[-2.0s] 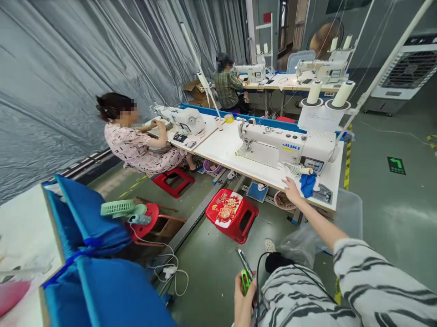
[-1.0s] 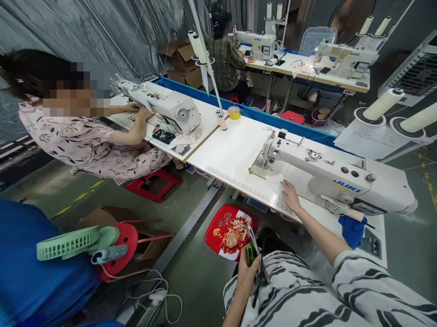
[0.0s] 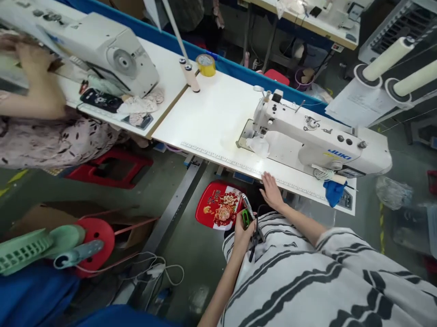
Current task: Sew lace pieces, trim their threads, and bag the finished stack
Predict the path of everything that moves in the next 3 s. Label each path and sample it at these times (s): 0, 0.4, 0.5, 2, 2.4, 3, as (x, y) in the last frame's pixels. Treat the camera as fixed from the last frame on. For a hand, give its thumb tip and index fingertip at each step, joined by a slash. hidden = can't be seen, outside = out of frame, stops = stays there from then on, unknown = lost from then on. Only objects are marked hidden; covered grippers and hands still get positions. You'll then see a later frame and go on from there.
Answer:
small white fabric piece: (258, 145) (258, 145) (258, 145) (254, 138) (252, 138) (258, 142)
right hand: (261, 187)/(260, 174) (279, 193)/(272, 178) (280, 193)/(272, 178) (250, 154)/(249, 145) (249, 154)/(250, 145) (264, 182)/(258, 177)

